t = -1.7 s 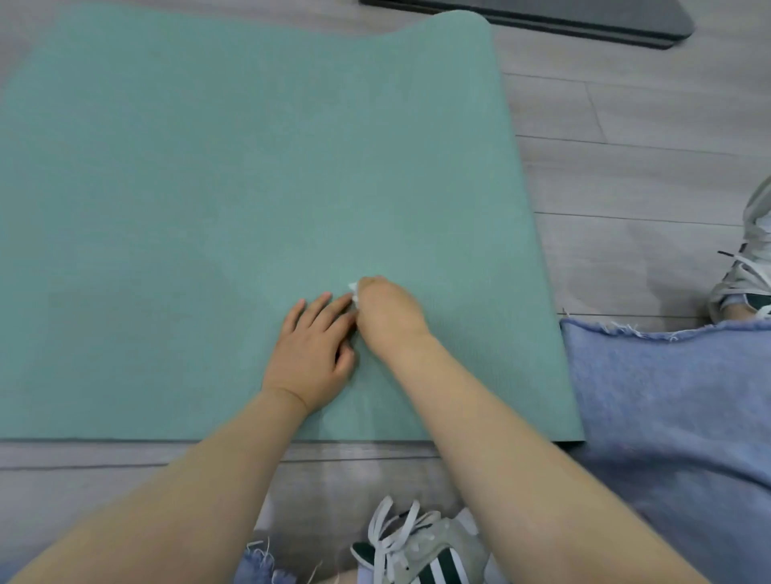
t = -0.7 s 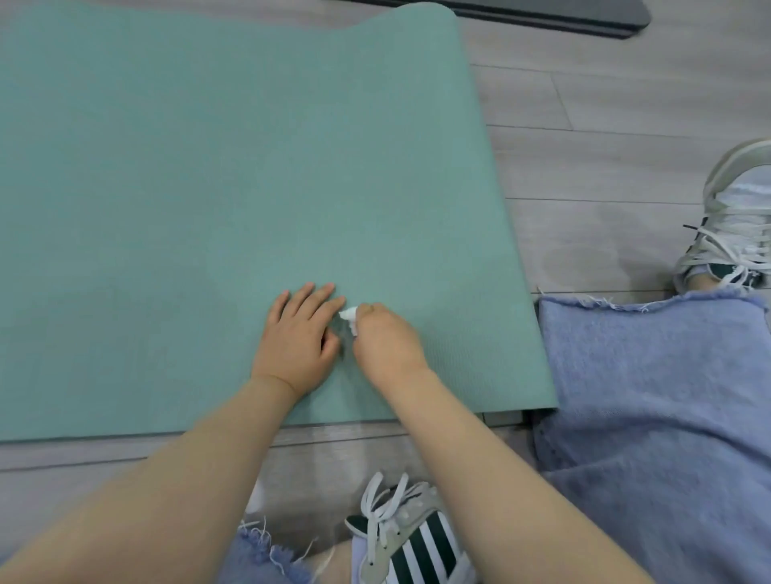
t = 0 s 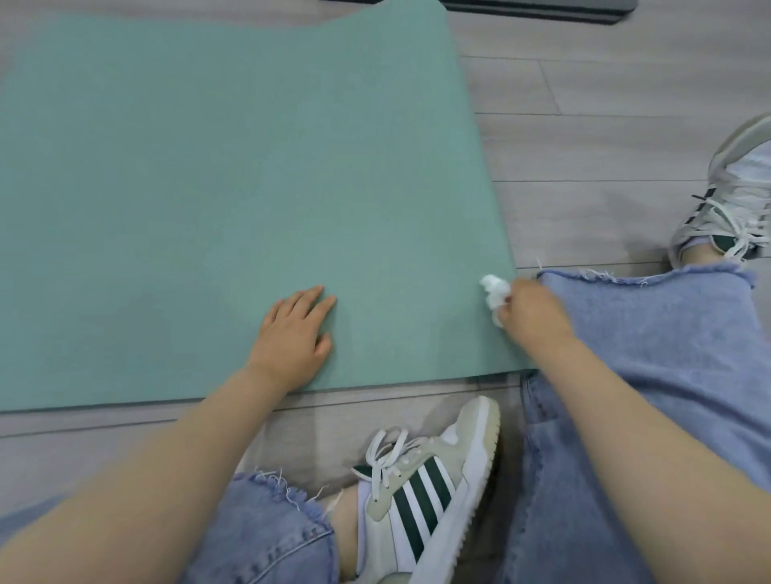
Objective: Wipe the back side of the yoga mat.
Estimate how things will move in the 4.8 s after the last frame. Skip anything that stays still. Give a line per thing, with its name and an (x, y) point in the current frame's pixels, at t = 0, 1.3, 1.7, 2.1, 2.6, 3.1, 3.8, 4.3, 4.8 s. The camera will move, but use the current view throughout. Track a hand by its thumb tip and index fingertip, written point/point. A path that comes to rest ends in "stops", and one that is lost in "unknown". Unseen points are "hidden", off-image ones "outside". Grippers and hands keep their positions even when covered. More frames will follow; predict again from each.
crumpled white tissue: (495, 295) (507, 321) (490, 330) (389, 327) (383, 277) (398, 258) (464, 353) (483, 340) (502, 322)
left hand: (328, 333)/(328, 301) (352, 354)/(331, 290) (354, 352)/(332, 290) (343, 344)/(329, 311) (327, 324)/(326, 305) stops
right hand: (508, 295)/(515, 297) (517, 334)/(513, 328) (505, 338)/(487, 334) (400, 343)/(384, 331) (391, 284)/(383, 289) (414, 269)/(408, 273) (493, 357)/(478, 362) (506, 346)/(487, 347) (513, 325)/(510, 332)

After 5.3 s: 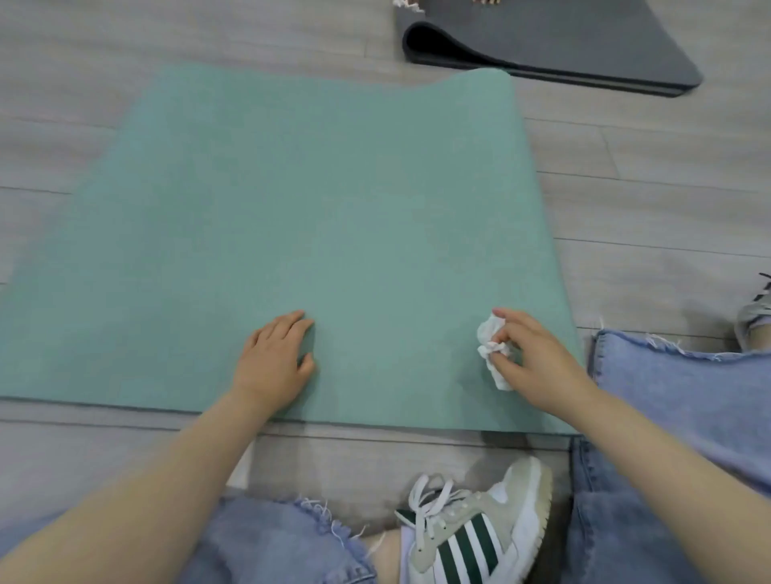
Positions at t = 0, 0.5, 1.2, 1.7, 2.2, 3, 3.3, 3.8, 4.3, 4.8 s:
green yoga mat: (307, 229) (307, 229) (274, 243) (276, 254) (403, 223) (642, 210) (689, 238) (738, 262) (706, 276) (463, 288)
crumpled white tissue: (493, 347) (300, 385) (269, 390) (353, 349) (744, 331) hidden hidden hidden outside outside
left hand: (307, 355)/(306, 326) (149, 355)/(119, 329) outside (252, 278)/(264, 251) (615, 357)/(620, 283) outside outside outside outside outside
right hand: (489, 355)/(491, 350) (309, 380)/(297, 379) (260, 390)/(263, 384) (352, 296)/(340, 321) (750, 277)/(736, 301) outside outside outside outside outside

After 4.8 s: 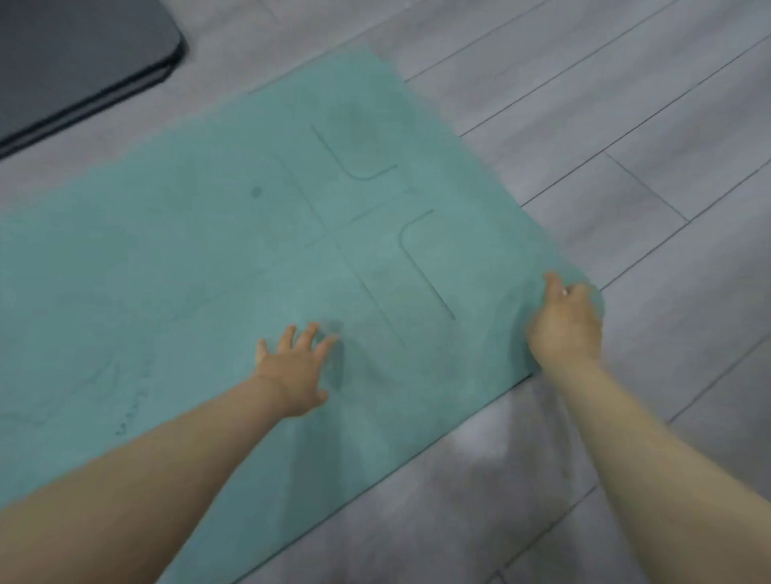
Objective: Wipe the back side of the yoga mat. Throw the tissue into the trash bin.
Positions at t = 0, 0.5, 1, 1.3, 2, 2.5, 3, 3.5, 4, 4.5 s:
crumpled white tissue: (566, 290) (487, 305) (398, 321) (358, 248) hidden hidden hidden hidden hidden hidden
left hand: (331, 391)/(332, 329) (282, 386)/(276, 307) (281, 381)/(274, 297) (268, 338)/(270, 292) unknown
right hand: (540, 313)/(553, 279) (381, 395)/(446, 332) (371, 319)/(409, 282) (358, 253)/(365, 245) unknown

